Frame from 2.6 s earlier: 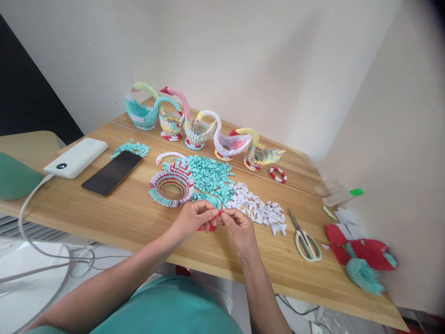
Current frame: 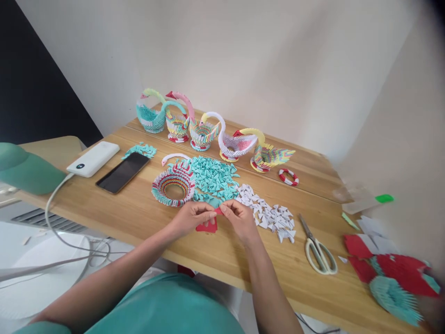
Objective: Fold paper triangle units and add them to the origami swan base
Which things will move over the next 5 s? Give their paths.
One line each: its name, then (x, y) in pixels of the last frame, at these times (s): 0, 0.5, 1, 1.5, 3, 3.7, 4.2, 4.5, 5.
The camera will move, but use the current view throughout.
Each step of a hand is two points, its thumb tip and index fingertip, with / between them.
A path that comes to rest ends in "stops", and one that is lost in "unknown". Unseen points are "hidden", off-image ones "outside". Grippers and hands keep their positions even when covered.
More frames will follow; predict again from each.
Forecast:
small folded red paper piece: (218, 212) (222, 211) (222, 211) (223, 211) (227, 212) (228, 210) (225, 207) stops
left hand: (216, 214)/(214, 221) (221, 212)/(217, 219) (221, 213)/(218, 220) (222, 214)/(220, 220) (221, 212)/(224, 217) (226, 210)/(220, 214) (226, 210)/(221, 214) (227, 210)/(225, 211) (225, 204)/(222, 207)
right hand: (221, 206)/(220, 211) (225, 206)/(223, 211) (226, 206)/(224, 211) stops

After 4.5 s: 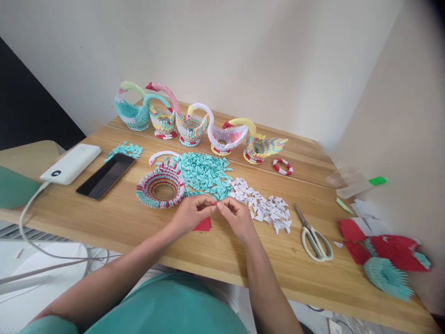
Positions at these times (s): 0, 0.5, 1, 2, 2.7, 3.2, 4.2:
right hand: (218, 203)/(220, 212) (221, 203)/(219, 209) (221, 204)/(216, 203) (217, 206)/(218, 199) (222, 202)/(219, 195) (220, 201)/(219, 205) (218, 199)/(216, 205)

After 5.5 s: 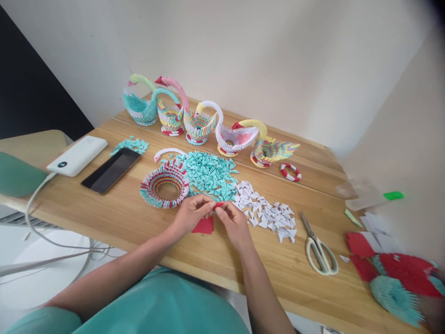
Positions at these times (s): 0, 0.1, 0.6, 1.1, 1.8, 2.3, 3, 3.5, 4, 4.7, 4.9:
right hand: (219, 207)/(219, 212) (224, 204)/(220, 203) stops

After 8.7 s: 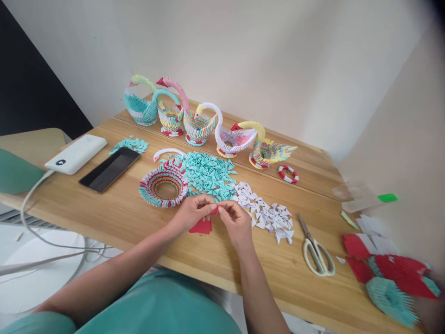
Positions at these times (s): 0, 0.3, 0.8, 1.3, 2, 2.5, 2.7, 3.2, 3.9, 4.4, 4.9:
left hand: (218, 206)/(214, 208) (217, 210)/(220, 206) (216, 211)/(225, 202) (215, 206)/(219, 200) (210, 210)/(218, 203) (214, 207)/(215, 206) (213, 207)/(216, 207) (212, 209)/(218, 203) (214, 211)/(221, 202) stops

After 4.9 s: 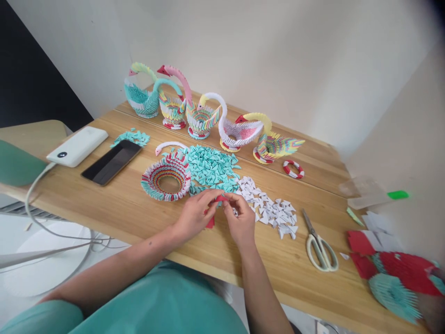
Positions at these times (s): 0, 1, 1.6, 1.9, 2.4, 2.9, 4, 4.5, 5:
left hand: (214, 203)/(225, 194) (221, 203)/(227, 201) (218, 200)/(216, 206) (217, 201)/(216, 209) (218, 200)/(217, 206) (219, 203)/(216, 208) (220, 204)/(216, 212) (223, 202)/(218, 204) (220, 200)/(219, 203)

